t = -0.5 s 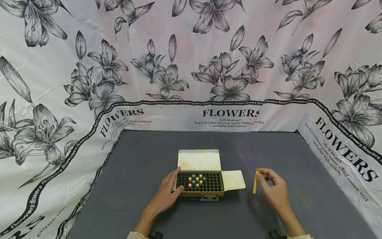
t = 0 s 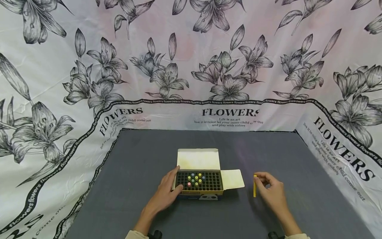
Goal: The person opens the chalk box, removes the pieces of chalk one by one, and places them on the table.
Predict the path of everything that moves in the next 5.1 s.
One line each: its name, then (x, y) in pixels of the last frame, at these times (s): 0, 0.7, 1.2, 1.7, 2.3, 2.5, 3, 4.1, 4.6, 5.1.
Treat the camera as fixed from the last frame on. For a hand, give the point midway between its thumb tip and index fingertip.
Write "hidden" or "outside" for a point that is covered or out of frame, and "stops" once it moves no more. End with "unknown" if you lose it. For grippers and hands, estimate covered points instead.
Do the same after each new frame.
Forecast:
golden yellow chalk stick: (255, 186) (250, 195) (248, 196) stops
right hand: (256, 176) (248, 184) (246, 186) (246, 187) (246, 186) (246, 186) (249, 171) (231, 170) (216, 174) (207, 177)

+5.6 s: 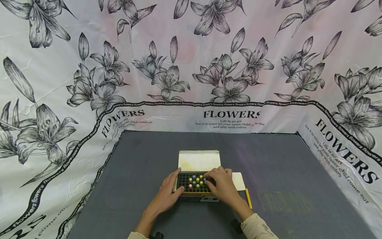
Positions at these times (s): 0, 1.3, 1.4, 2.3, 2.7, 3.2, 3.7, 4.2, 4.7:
blue chalk stick: (205, 179) (207, 176) (208, 176) (226, 172) (240, 174) (257, 180) (259, 191) (257, 198) (255, 199)
right hand: (206, 179) (209, 174) (210, 173) (230, 165) (245, 164) (260, 169) (259, 180) (255, 188) (254, 189)

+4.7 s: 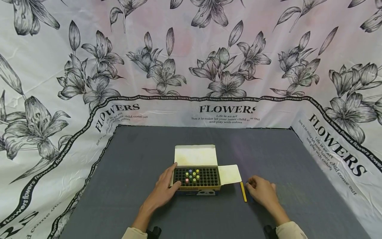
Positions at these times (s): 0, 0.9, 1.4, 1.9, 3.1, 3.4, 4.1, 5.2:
pale yellow chalk stick: (198, 177) (198, 177) (198, 177) (198, 177) (197, 176) (198, 175) (211, 167) (249, 168)
right hand: (249, 182) (247, 167) (222, 166) (207, 171) (199, 175) (200, 173) (216, 163) (252, 159)

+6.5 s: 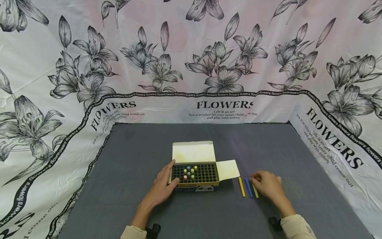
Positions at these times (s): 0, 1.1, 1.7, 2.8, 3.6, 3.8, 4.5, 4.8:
yellow-green chalk stick: (193, 177) (193, 177) (193, 177) (192, 176) (192, 175) (192, 174) (195, 171) (200, 167)
right hand: (252, 178) (250, 163) (222, 165) (195, 177) (194, 176) (194, 175) (199, 167) (205, 162)

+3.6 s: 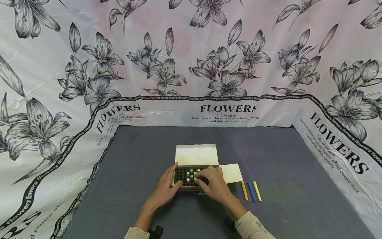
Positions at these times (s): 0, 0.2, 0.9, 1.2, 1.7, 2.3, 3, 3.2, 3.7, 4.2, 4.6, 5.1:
yellow-green chalk stick: (195, 178) (195, 177) (198, 174) (203, 170) (214, 167) (236, 167) (258, 174) (261, 178) (265, 189) (264, 192) stops
right hand: (197, 179) (197, 177) (202, 170) (208, 165) (220, 160) (241, 159) (261, 165) (264, 168) (264, 176) (261, 181) stops

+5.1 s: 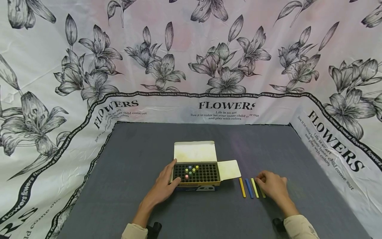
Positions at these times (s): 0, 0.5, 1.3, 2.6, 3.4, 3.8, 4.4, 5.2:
right hand: (258, 179) (258, 171) (223, 163) (200, 167) (199, 167) (198, 166) (199, 165) (202, 161)

